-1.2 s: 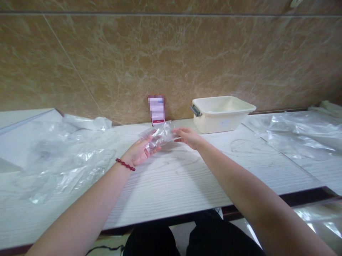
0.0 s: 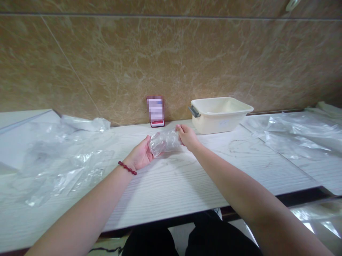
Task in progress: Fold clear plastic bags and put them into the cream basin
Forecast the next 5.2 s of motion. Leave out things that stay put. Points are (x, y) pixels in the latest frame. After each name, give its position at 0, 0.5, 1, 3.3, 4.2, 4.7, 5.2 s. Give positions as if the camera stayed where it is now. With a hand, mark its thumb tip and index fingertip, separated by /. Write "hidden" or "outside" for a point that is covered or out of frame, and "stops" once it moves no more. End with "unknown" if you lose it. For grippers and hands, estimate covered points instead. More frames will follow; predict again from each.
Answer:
clear plastic bag: (164, 142) (161, 135) (162, 136) hidden hidden hidden hidden
left hand: (150, 137)/(160, 134) (159, 145)/(159, 133) (159, 144)/(162, 137) (159, 143)/(165, 140) (159, 144)/(165, 142) (160, 146)/(164, 143) (134, 136)/(135, 133)
right hand: (176, 125)/(175, 132) (169, 136)/(168, 138) (170, 133)/(172, 134) unknown

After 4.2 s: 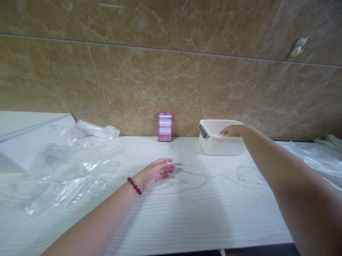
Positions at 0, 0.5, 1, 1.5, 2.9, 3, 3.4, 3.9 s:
clear plastic bag: hidden hidden hidden hidden (160, 151) (162, 154) (167, 167) (170, 170)
left hand: (168, 163)/(172, 161) (168, 165)/(172, 162) (142, 150)/(144, 147) (110, 154)/(111, 154) (153, 148)/(153, 147) (156, 151)/(156, 151) (162, 159)/(156, 159) (158, 156)/(150, 162)
right hand: (224, 134)/(222, 132) (215, 128)/(216, 129) (177, 158)/(177, 163) (177, 159)/(177, 164) (172, 162)/(171, 156) (171, 162)/(169, 156) (174, 161)/(170, 161) (179, 156)/(181, 162)

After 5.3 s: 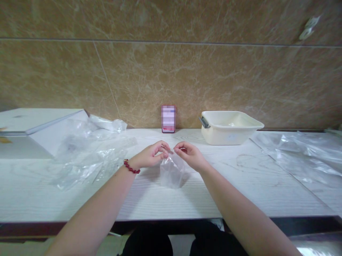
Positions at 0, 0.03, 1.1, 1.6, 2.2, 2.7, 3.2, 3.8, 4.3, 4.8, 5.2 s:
clear plastic bag: (172, 169) (172, 169) (173, 161) (173, 162) (166, 158) (161, 152) (165, 149) (173, 133) (170, 144) (172, 137) (171, 132)
left hand: (167, 155)/(169, 150) (167, 155)/(169, 150) (162, 151)/(159, 153) (158, 139)/(156, 140) (161, 151)/(161, 146) (158, 140)/(157, 141) (160, 150)/(160, 145) (158, 146)/(160, 142) (173, 129)/(179, 128) (166, 117)/(165, 117) (165, 117)/(162, 114)
right hand: (175, 150)/(174, 149) (176, 149)/(175, 149) (184, 142)/(184, 143) (189, 137)/(187, 140) (182, 141)/(184, 144) (182, 141)/(179, 142) (183, 129)/(184, 132) (194, 109)/(195, 110) (181, 111)/(181, 115) (183, 126)/(183, 127) (183, 129)/(187, 129)

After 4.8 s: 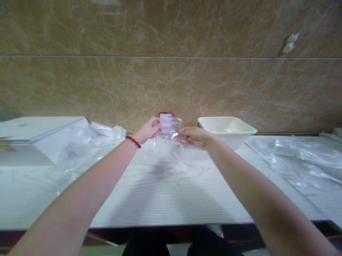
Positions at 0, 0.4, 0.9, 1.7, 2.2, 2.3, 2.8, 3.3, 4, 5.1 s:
clear plastic bag: (168, 144) (167, 138) (165, 131) (168, 162) (169, 164) (170, 163) (168, 159) (175, 161) stops
left hand: (162, 125)/(161, 125) (162, 125)/(159, 122) (153, 113)/(153, 111) (156, 178)/(162, 177) (165, 163)/(167, 161) (171, 164)/(172, 157) (175, 174)/(174, 160) (179, 174)/(180, 162) (182, 177)/(184, 166) (172, 161)/(174, 159)
right hand: (179, 133)/(178, 134) (178, 136)/(182, 136) (179, 123)/(181, 122) (186, 166)/(183, 165) (185, 156)/(179, 152) (177, 151)/(171, 149) (170, 145)/(170, 140) (191, 154)/(194, 153) (185, 157)/(186, 153) (188, 164)/(183, 161)

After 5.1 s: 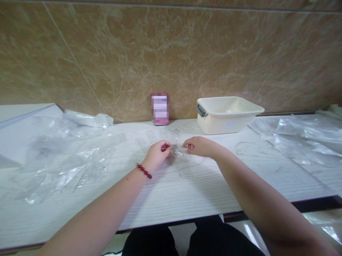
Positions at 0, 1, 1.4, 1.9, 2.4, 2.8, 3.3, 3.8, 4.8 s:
clear plastic bag: (173, 151) (172, 153) (172, 153) (171, 154) (169, 154) (167, 154) (161, 154) (157, 154) (156, 155)
left hand: (171, 149)/(172, 147) (167, 152)/(170, 147) (174, 156)/(179, 150) (167, 163)/(172, 158) (164, 160)/(168, 159) (154, 147)/(154, 149) (138, 141)/(133, 140) (138, 136)/(138, 136) (149, 140)/(147, 132)
right hand: (188, 151)/(183, 148) (187, 155)/(179, 147) (187, 157)/(179, 147) (187, 157)/(180, 147) (188, 158)/(180, 147) (188, 157)/(181, 146) (179, 148)/(175, 145) (167, 154)/(164, 150) (153, 140)/(150, 134)

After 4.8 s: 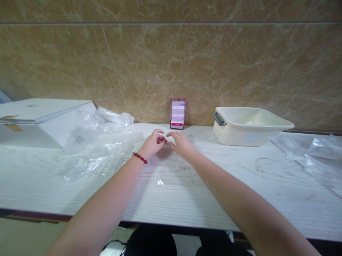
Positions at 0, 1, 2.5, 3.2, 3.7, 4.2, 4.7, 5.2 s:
clear plastic bag: (171, 156) (173, 156) (172, 156) (173, 156) (176, 155) (180, 161) (182, 172) (189, 191)
left hand: (166, 141)/(165, 134) (164, 150)/(162, 146) (164, 150)/(167, 145) (162, 153)/(164, 145) (164, 151)/(167, 145) (166, 168)/(169, 163) (165, 203)/(168, 179) (163, 224)/(170, 215)
right hand: (170, 142)/(167, 136) (180, 146)/(176, 146) (181, 143)/(177, 143) (178, 148)/(179, 144) (189, 147)/(185, 144) (206, 188)/(199, 184) (206, 190)/(201, 187) (220, 250)/(217, 214)

